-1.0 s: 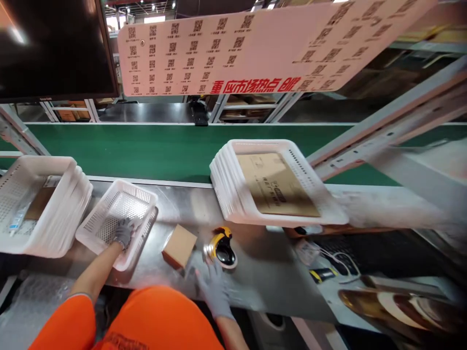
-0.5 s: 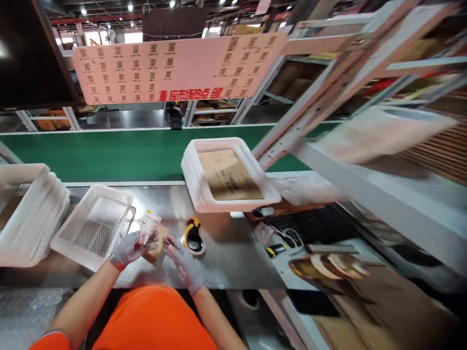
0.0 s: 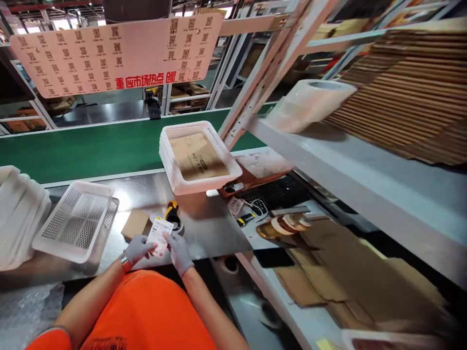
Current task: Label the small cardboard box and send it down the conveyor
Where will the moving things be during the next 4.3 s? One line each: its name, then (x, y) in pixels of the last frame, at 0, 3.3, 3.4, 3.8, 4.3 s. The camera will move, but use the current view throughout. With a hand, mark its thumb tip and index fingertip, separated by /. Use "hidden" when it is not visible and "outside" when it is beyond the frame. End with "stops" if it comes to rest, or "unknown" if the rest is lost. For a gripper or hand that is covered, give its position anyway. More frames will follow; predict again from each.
white shipping label: (159, 236) (178, 254) (180, 253) (157, 247) (138, 226)
left hand: (160, 246)/(154, 249) (182, 261)/(180, 264) (180, 263)/(182, 265) (156, 267)/(158, 270) (139, 241)/(138, 242)
right hand: (161, 233)/(161, 235) outside/(327, 347) (279, 301)/(264, 300) (162, 240)/(164, 242) (142, 217)/(145, 221)

